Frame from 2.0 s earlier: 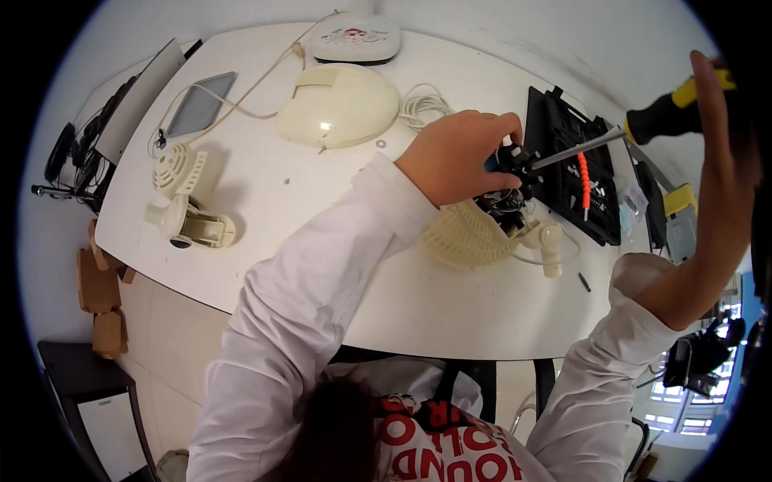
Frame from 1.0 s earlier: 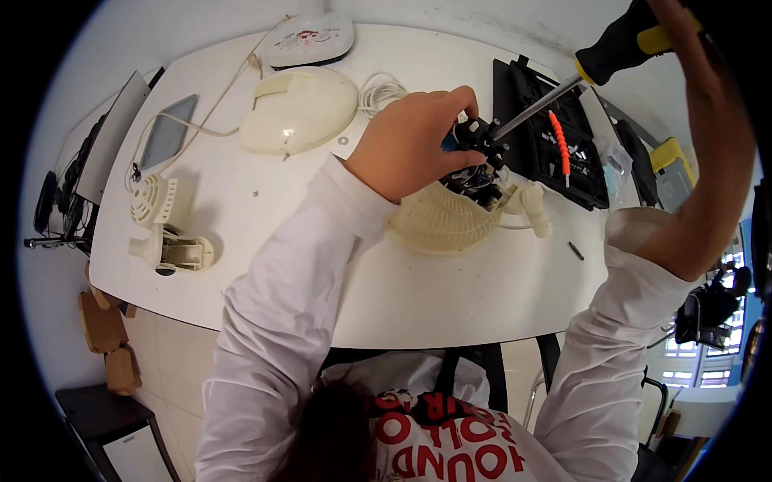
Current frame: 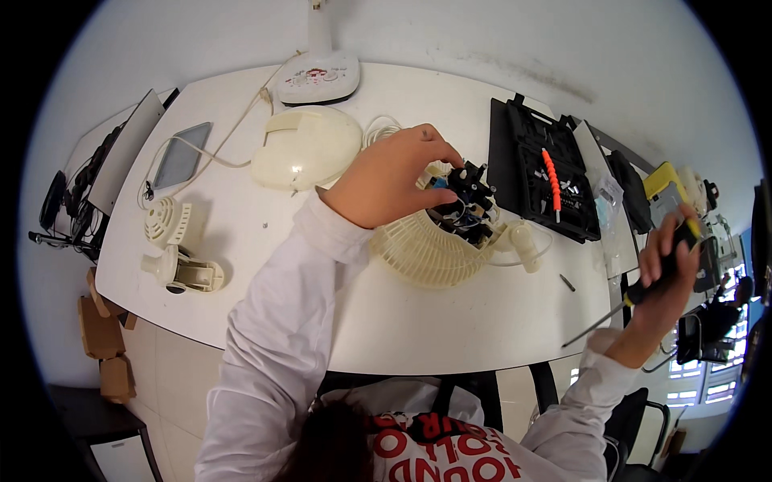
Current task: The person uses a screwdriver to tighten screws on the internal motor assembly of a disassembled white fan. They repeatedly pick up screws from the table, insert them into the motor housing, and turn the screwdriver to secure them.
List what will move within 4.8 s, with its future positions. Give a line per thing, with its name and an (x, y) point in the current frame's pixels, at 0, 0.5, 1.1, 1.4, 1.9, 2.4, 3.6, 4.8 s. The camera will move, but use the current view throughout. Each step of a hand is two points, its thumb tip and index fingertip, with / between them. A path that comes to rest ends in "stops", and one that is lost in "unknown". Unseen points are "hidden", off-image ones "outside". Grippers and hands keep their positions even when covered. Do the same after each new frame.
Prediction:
black and yellow screwdriver: (636, 294) (547, 295) (544, 328) (544, 331) (545, 333) (545, 332) (545, 333) (557, 326)
cream fan grille with black motor assembly: (444, 224) (449, 217) (451, 217) (458, 215) (465, 217) (470, 218) (465, 217) (455, 244)
left hand: (443, 198)/(454, 166) (443, 203)/(455, 162) (432, 217)/(456, 168) (433, 226)/(459, 174) (443, 236)/(480, 195) (460, 250)/(505, 227) (463, 201)/(475, 169) (463, 225)/(489, 199)
right hand: (687, 240)/(677, 200) (564, 247)/(558, 235) (568, 284)/(565, 271) (568, 287)/(564, 272) (569, 287)/(564, 273) (569, 286)/(565, 272) (569, 287)/(564, 273) (592, 284)/(589, 273)

